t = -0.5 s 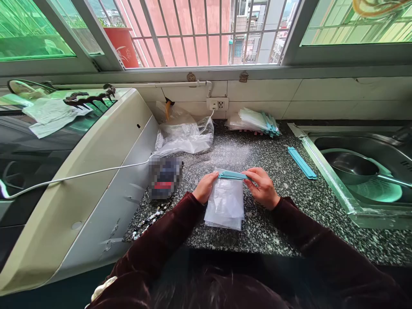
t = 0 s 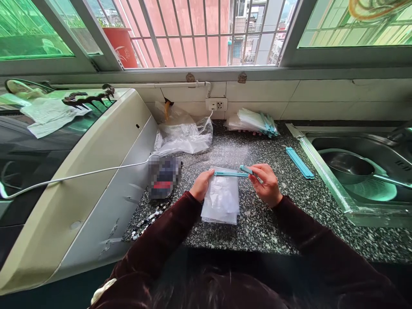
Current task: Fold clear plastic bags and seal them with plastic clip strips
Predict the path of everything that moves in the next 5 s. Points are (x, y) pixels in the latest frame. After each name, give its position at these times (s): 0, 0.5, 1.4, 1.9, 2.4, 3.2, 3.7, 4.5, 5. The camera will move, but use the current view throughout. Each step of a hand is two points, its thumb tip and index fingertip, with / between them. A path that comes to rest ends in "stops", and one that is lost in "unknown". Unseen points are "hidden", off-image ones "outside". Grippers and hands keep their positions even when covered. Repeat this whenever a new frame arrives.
blue hinged sealing clip: (239, 173) (252, 170) (251, 167) (252, 171) (252, 174) (251, 175) (251, 179) (245, 174) (248, 177)
folded clear plastic bag: (221, 197) (218, 192) (214, 188) (215, 189) (217, 188) (227, 195) (224, 191) (221, 189) (225, 193)
left hand: (216, 170)/(218, 174) (211, 166)/(212, 169) (207, 162)/(209, 165) (210, 165)/(212, 169) (212, 164)/(216, 169) (226, 181)/(228, 181) (224, 177)/(225, 177) (220, 172)/(219, 174) (225, 176)/(223, 177)
right hand: (250, 174)/(244, 170) (262, 167)/(258, 162) (267, 164)/(261, 165) (253, 172)/(252, 169) (247, 175)/(247, 174) (246, 175)/(246, 176) (244, 180)/(244, 179) (251, 178)/(252, 170) (252, 177)/(252, 174)

